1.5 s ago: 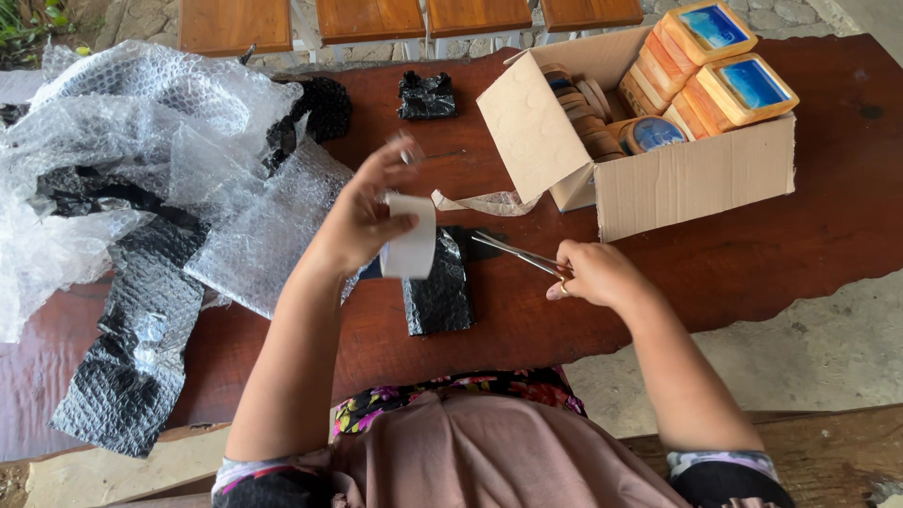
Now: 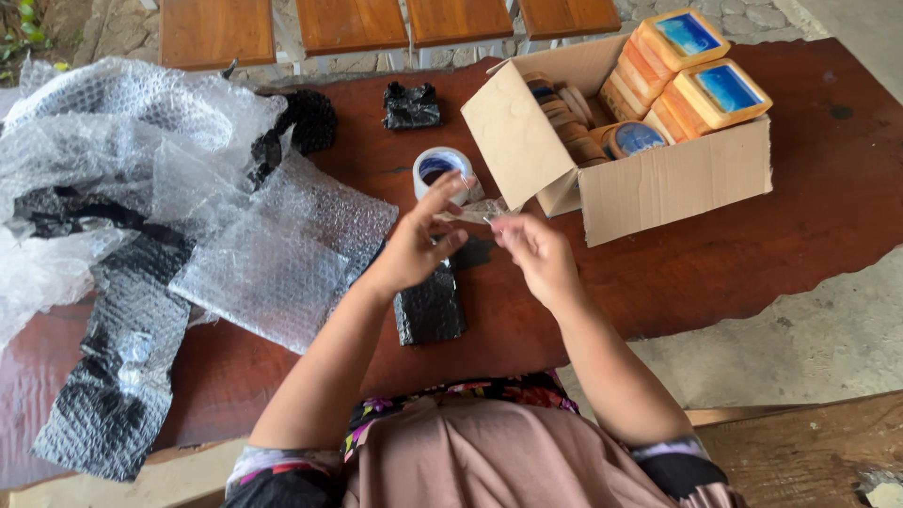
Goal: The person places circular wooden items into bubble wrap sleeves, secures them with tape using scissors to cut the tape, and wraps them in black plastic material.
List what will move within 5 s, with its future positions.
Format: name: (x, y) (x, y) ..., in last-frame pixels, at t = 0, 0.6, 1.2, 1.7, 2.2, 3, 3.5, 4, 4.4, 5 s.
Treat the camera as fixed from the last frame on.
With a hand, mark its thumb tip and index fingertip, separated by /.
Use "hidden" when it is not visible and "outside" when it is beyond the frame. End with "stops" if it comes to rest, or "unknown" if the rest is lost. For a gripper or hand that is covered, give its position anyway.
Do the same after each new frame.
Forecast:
black bubble wrap package: (427, 298) (427, 298) (419, 279) (409, 288) (413, 280) (421, 283) (433, 294) (436, 301) (436, 302) (420, 296)
cut piece of clear tape: (473, 214) (481, 222) (461, 229) (422, 236) (442, 218) (467, 200) (469, 204) (464, 206) (466, 207) (441, 212)
left hand: (464, 236)/(470, 176) (406, 261)/(416, 243) (444, 321)/(434, 286) (377, 307)/(398, 288) (436, 314)/(436, 278) (456, 307)/(452, 285) (438, 272)/(424, 233) (433, 278)/(425, 254) (427, 271)/(424, 250) (399, 287)/(403, 285)
right hand: (505, 231)/(494, 226) (498, 231)/(491, 233) (468, 280)/(463, 239) (439, 297)/(425, 244) (443, 297)/(441, 223) (451, 269)/(469, 210) (455, 271)/(472, 215) (451, 271)/(468, 218) (453, 270)/(477, 215) (441, 284)/(446, 214)

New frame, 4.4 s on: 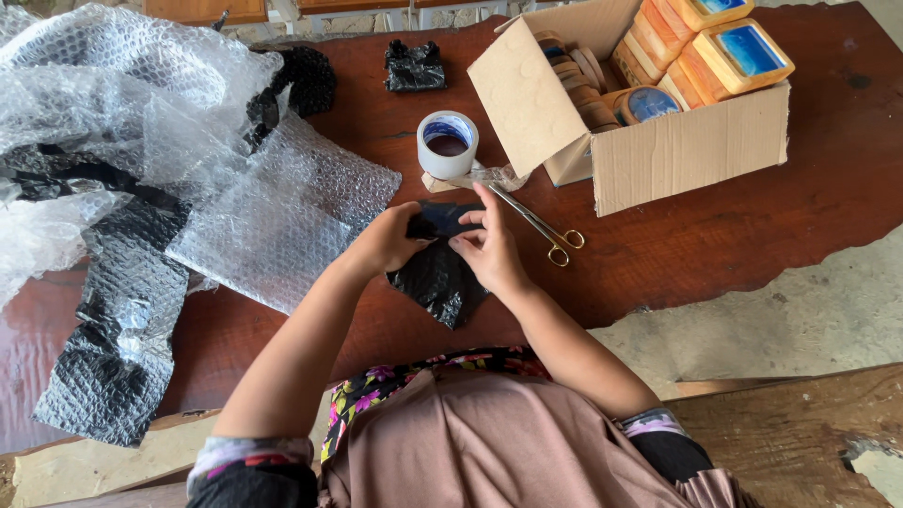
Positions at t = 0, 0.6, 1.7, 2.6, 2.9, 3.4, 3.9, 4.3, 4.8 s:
cut piece of clear tape: (470, 176) (445, 181) (429, 201) hidden hidden hidden hidden hidden hidden
left hand: (429, 242)/(426, 221) (401, 258)/(405, 256) (432, 273)/(429, 252) (429, 270)/(429, 250) (434, 281)/(432, 252) (433, 274)/(432, 254) (425, 263)/(421, 244) (420, 264)/(413, 259) (431, 234)/(428, 236)
right hand: (456, 242)/(481, 185) (444, 255)/(451, 182) (448, 267)/(441, 209) (445, 263)/(451, 258) (445, 261)/(450, 259) (444, 258)/(446, 250) (460, 219)/(446, 226) (456, 237)/(458, 221) (442, 239)/(442, 229)

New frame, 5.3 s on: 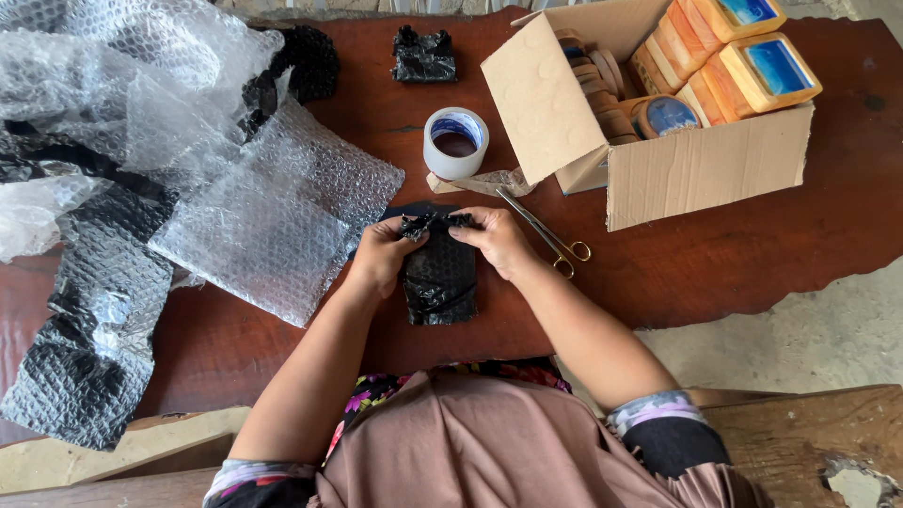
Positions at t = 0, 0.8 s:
left hand: (434, 233)/(430, 227) (422, 247)/(427, 244)
right hand: (446, 232)/(446, 217) (456, 246)/(448, 243)

